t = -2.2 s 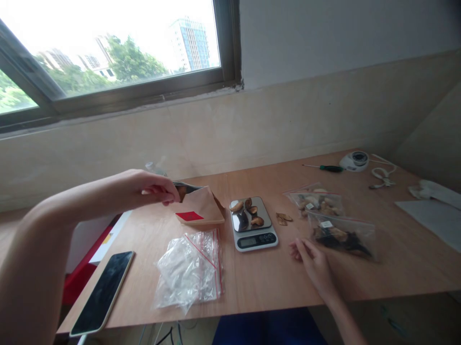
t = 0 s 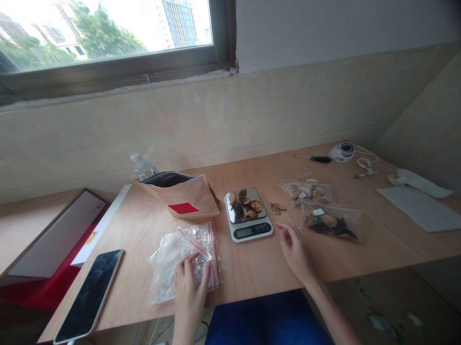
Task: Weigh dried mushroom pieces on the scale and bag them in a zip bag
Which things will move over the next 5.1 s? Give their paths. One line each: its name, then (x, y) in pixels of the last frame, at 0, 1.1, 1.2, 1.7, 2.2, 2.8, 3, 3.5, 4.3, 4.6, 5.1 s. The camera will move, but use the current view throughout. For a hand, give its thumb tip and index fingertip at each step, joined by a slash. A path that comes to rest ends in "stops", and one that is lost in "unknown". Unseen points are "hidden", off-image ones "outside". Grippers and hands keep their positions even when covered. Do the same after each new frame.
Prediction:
dark dried mushroom piece: (238, 212) (238, 212) (244, 214) (290, 222) stops
small tan dried mushroom slivers: (278, 208) (278, 208) (278, 208) (278, 208) (274, 208) (275, 206) (256, 200) (241, 209) stops
left hand: (206, 263)/(197, 255) (198, 252)/(197, 259) (198, 252)/(198, 259) (200, 250)/(188, 245) (200, 248)/(194, 249) stops
right hand: (280, 231)/(275, 225) (233, 224)/(228, 224) (235, 227)/(230, 226) (291, 234)/(286, 235) (273, 211)/(271, 206) (270, 207)/(268, 203) (252, 202)/(251, 197) (253, 204)/(250, 203) (256, 210)/(250, 207) (249, 217)/(246, 212) (254, 209)/(253, 207)

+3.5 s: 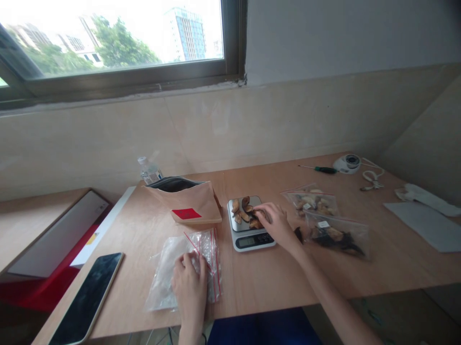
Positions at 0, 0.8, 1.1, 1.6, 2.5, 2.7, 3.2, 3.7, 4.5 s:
orange-brown dried mushroom piece: (255, 224) (255, 224) (256, 224) (262, 219) (288, 224) stops
dark dried mushroom piece: (299, 234) (299, 234) (299, 234) (299, 234) (300, 246) (299, 246) (260, 220) (259, 216) (257, 213)
right hand: (258, 213)/(255, 212) (260, 219)/(254, 216) (253, 226)/(250, 221) (259, 218)/(257, 216) (295, 247)/(291, 236) (295, 245)/(291, 237) (256, 218)/(257, 218) (255, 214)/(253, 213) (265, 217)/(262, 206)

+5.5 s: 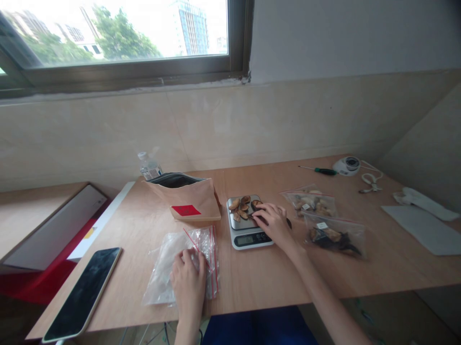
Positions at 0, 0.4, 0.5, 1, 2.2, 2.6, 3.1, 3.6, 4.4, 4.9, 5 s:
orange-brown dried mushroom piece: (289, 223) (289, 223) (289, 223) (289, 223) (289, 223) (281, 225) (239, 199) (237, 204) stops
dark dried mushroom piece: (257, 208) (259, 215) (257, 215) hidden (253, 219) stops
oval tan dried mushroom piece: (235, 204) (235, 204) (235, 204) (234, 206) (277, 203) stops
clear zip bag with red seal: (184, 251) (184, 251) (184, 251) (184, 251) (184, 251) (184, 251) (184, 251) (184, 251) (218, 259) (219, 259) (216, 256)
left hand: (199, 254)/(194, 254) (199, 254)/(195, 255) (199, 254)/(195, 255) (199, 254)/(195, 254) (200, 254)/(195, 253) (200, 254)/(195, 254) (199, 254)/(195, 254) (201, 253)/(196, 254) (221, 265)/(219, 265) (205, 254)/(201, 256) (207, 254)/(204, 256)
right hand: (256, 217)/(254, 218) (258, 217)/(257, 221) (257, 219)/(256, 223) (236, 209)/(232, 204) (287, 215)/(277, 212) (286, 222)/(281, 223) (242, 194)/(238, 194) (258, 211)/(250, 205) (229, 260)/(231, 244) (245, 271)/(240, 268) (252, 264)/(246, 259)

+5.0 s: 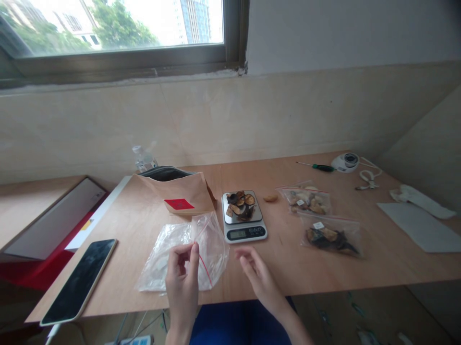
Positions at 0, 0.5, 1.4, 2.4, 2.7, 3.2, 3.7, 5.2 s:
clear zip bag with red seal: (207, 249) (202, 237) (220, 242) (222, 242) (221, 242) (222, 241) (218, 237) (214, 240)
bunch of curled brown dried mushroom pieces: (244, 202) (244, 202) (244, 202) (249, 199) (252, 199) (230, 213) (214, 231) (210, 235)
small bunch of tan dried mushroom pieces: (231, 210) (231, 210) (231, 210) (231, 210) (231, 210) (231, 210) (231, 210) (244, 211)
left hand: (196, 247)/(193, 249) (190, 227)/(189, 236) (208, 227)/(208, 234) (203, 230)/(206, 237) (202, 230)/(204, 238) (205, 230)/(209, 236) (196, 235)/(200, 239) (190, 240)/(194, 244)
right hand: (242, 257)/(236, 253) (245, 211)/(251, 198) (243, 205)/(244, 201) (245, 199)/(249, 192) (248, 198)/(256, 193) (220, 217)/(223, 206) (229, 206)/(222, 205) (241, 213)/(239, 207)

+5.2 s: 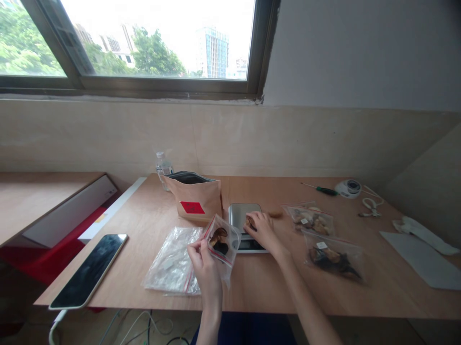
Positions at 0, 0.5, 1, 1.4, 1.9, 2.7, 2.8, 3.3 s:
clear zip bag with red seal: (221, 245) (219, 244) (217, 244) (220, 242) (259, 255) stops
bunch of curled brown dried mushroom pieces: (220, 239) (217, 238) (214, 237) (215, 235) (258, 259) (249, 260) stops
small bunch of tan dried mushroom pieces: (250, 222) (256, 217) (263, 231) (270, 244) (279, 263) (272, 265) stops
left hand: (202, 240)/(204, 245) (201, 242)/(203, 248) (201, 247)/(203, 253) (214, 244)/(215, 247) (233, 241)/(242, 238) (228, 240)/(230, 240) stops
right hand: (247, 224)/(245, 217) (251, 217)/(247, 211) (245, 234)/(237, 225) (244, 247)/(236, 244) (285, 242)/(278, 240) (281, 244)/(273, 244) (283, 244)/(274, 242) (285, 245)/(278, 244)

